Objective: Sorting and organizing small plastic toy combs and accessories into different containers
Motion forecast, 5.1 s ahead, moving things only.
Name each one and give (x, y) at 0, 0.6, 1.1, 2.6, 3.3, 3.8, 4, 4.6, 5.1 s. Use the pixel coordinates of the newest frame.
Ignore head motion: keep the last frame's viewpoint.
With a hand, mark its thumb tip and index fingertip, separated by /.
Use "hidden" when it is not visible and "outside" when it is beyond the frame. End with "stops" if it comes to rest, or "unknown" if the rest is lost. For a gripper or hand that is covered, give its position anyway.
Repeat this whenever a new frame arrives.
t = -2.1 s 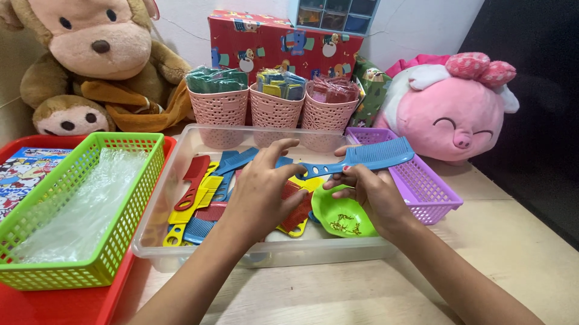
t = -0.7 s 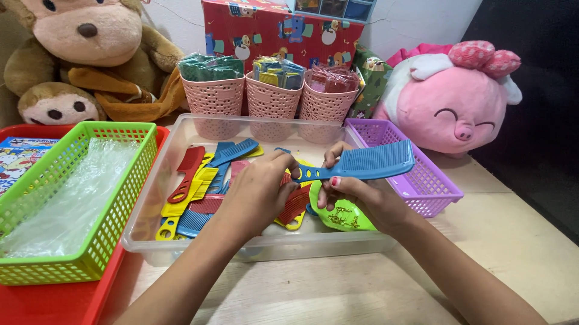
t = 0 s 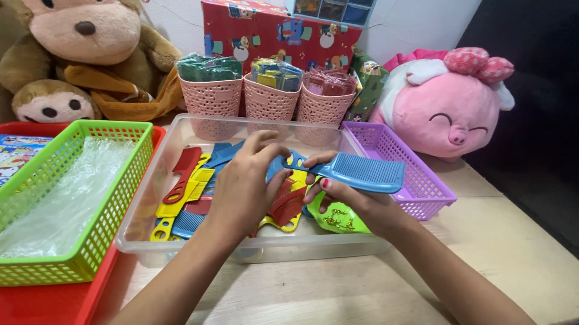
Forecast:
blue plastic comb: (346, 170) (345, 171) (349, 159) (342, 161) (349, 158) (352, 156) stops
left hand: (287, 172)/(288, 159) (285, 182)/(283, 177) (291, 190)/(289, 184) (293, 200)/(293, 189) (283, 174)/(290, 149) (293, 180)/(296, 156) (292, 180)/(301, 160) (292, 190)/(300, 176) (293, 189)/(298, 179)
right hand: (322, 181)/(308, 164) (320, 182)/(304, 169) (325, 176)/(311, 174) (323, 179)/(306, 179) (332, 168)/(311, 154) (336, 166)/(313, 159) (338, 164)/(314, 161) (337, 168)/(316, 173) (340, 167)/(320, 173)

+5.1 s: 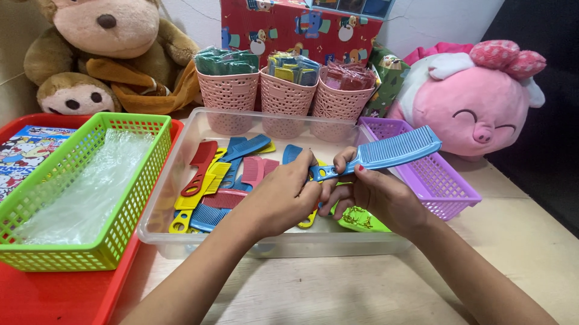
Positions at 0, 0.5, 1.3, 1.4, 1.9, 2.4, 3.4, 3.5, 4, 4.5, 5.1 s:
blue plastic comb: (376, 156) (376, 155) (377, 152) (377, 151) (378, 151) (376, 150) (368, 205) (351, 201) (358, 173) (357, 157) (329, 166)
left hand: (312, 186)/(316, 175) (310, 189)/(313, 180) (311, 188)/(313, 176) (312, 188)/(315, 176) (314, 188)/(315, 173) (313, 188)/(316, 174) (231, 91)/(110, 65) (231, 100)/(126, 70) (252, 122)/(181, 83) (319, 200)/(329, 139) (314, 167)/(317, 162)
right hand: (362, 165)/(339, 170) (361, 162)/(338, 169) (363, 161)/(340, 168) (364, 159)/(341, 167) (364, 157)/(340, 164) (365, 156)/(342, 164) (361, 179)/(372, 186) (348, 182)/(363, 194) (353, 176)/(369, 188) (337, 170)/(360, 191) (324, 194)/(338, 184)

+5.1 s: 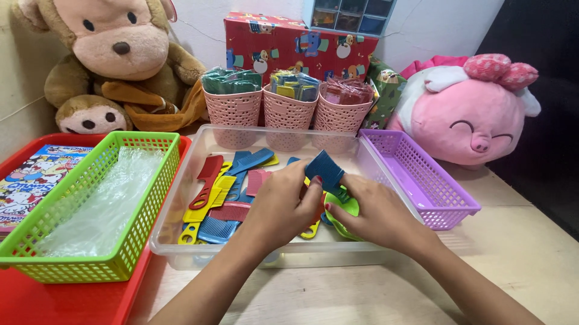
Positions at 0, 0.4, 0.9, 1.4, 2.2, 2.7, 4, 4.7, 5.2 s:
blue plastic comb: (330, 178) (328, 178) (327, 175) (318, 168) (317, 170) (328, 182) (308, 162) (330, 180) (324, 179)
left hand: (316, 179)/(319, 175) (308, 171)/(314, 162) (304, 164)/(315, 153) (290, 150)/(301, 151) (293, 155)/(303, 149) (308, 168)/(318, 160) (279, 146)/(287, 143) (312, 165)/(320, 159) (307, 164)/(316, 156)
right hand: (326, 205)/(340, 195) (332, 203)/(342, 136) (328, 195)/(325, 142) (332, 199)/(329, 157) (333, 199)/(329, 159) (333, 211)/(331, 147) stops

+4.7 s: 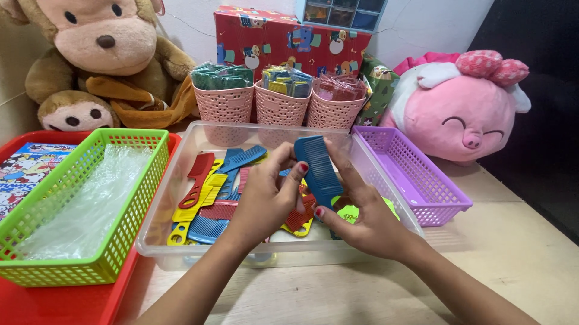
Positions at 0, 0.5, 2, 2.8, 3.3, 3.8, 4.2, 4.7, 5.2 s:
blue plastic comb: (322, 179) (316, 177) (319, 180) (290, 164) (299, 172) (320, 182) (289, 163) (312, 177) (329, 172)
left hand: (304, 164)/(311, 157) (299, 162)/(307, 154) (302, 165)/(311, 162) (264, 144)/(274, 142) (278, 150)/(289, 147) (303, 169)/(312, 164) (264, 144)/(274, 141) (295, 161)/(304, 161) (291, 161)/(289, 148)
right hand: (316, 211)/(326, 142) (315, 213)/(325, 144) (317, 214)/(327, 142) (313, 218)/(311, 154) (313, 218)/(314, 152) (313, 213)/(323, 139) (314, 215)/(311, 153) (317, 211)/(319, 145) (329, 190)/(318, 159)

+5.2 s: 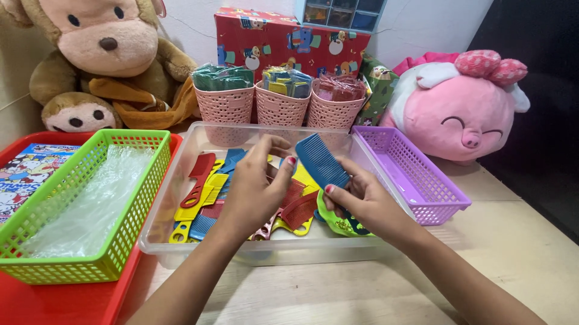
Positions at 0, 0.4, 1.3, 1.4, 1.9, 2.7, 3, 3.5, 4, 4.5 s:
blue plastic comb: (327, 172) (339, 165) (338, 161) (322, 170) (241, 162) (171, 172) (187, 169) (262, 114) (336, 141) (332, 150)
clear plastic sleeve: hidden hidden hidden hidden hidden (109, 187) (109, 186) (184, 176) (292, 143) (306, 175)
left hand: (290, 160)/(288, 148) (276, 208)/(264, 190) (283, 201)/(287, 184) (268, 190)/(270, 178) (128, 195)/(130, 197) (121, 228)/(124, 227) (88, 190)/(102, 193) (146, 175)/(170, 177) (281, 106)/(261, 66) (303, 168)/(311, 163)
right hand: (328, 189)/(317, 159) (332, 187)/(322, 163) (331, 187)/(321, 175) (321, 189)/(314, 167) (249, 192)/(236, 157) (173, 200)/(142, 179) (175, 189)/(153, 174) (213, 173)/(221, 117) (312, 166)/(302, 168) (318, 187)/(309, 176)

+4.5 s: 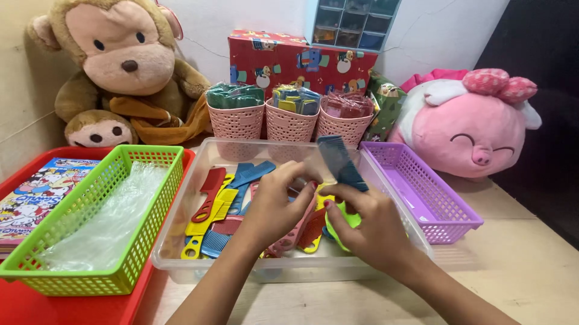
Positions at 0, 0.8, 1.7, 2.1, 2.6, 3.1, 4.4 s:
blue plastic comb: (342, 167) (340, 175) (357, 189) (357, 188) (361, 186) (364, 180) (361, 187)
clear plastic sleeve: (317, 191) (308, 201) (306, 200) (300, 193) (299, 189) (301, 182) (300, 189)
left hand: (314, 184)/(321, 180) (310, 183)/(310, 192) (306, 202)/(317, 193) (305, 193)/(310, 188) (308, 193)/(310, 181) (303, 188)/(305, 176) (300, 198)/(307, 182)
right hand: (328, 204)/(320, 193) (349, 191)/(336, 164) (344, 194)/(337, 174) (344, 193)/(339, 175) (349, 179)/(343, 174) (348, 184)/(352, 165) (353, 191)/(348, 174)

